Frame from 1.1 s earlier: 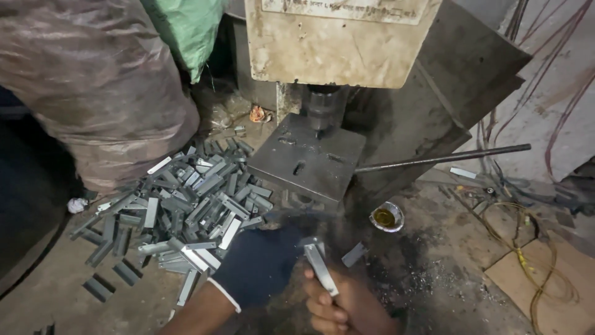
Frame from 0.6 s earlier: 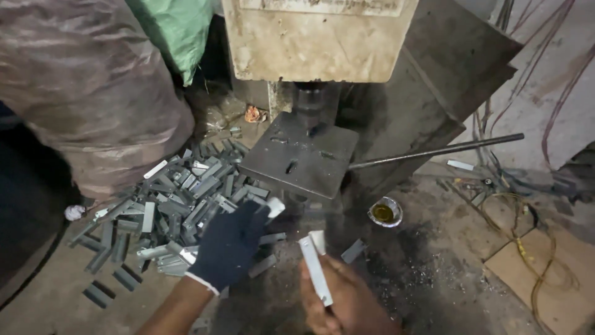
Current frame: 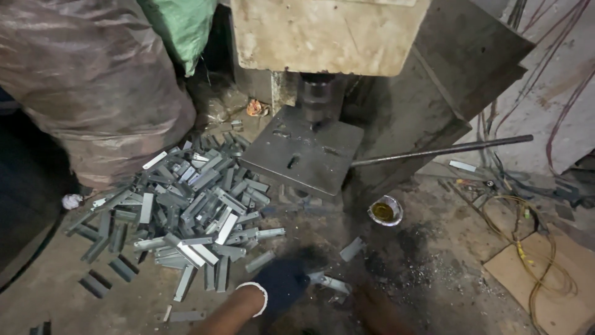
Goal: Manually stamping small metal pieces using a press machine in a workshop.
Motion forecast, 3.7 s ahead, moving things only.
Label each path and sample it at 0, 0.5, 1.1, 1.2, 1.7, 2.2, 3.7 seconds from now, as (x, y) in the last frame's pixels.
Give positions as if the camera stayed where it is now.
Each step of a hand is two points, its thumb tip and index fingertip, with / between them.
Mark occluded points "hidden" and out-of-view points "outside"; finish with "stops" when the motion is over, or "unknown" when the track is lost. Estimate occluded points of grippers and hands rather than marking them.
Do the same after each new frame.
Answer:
long steel press lever: (443, 151) (443, 151) (443, 151) (443, 151) (445, 155) (445, 161) (399, 204)
stack of silver metal channel pieces: (317, 300) (316, 326) (316, 326) (316, 326) hidden hidden hidden
small silver metal channel piece: (314, 278) (316, 253) (320, 189) (284, 154) (316, 156) (313, 148) (307, 138)
left hand: (305, 283)/(304, 278) (333, 333)/(338, 313) (310, 201)/(310, 193) (293, 162)/(282, 163) (315, 167)/(303, 147) (320, 158)/(302, 150) (300, 138)/(277, 134)

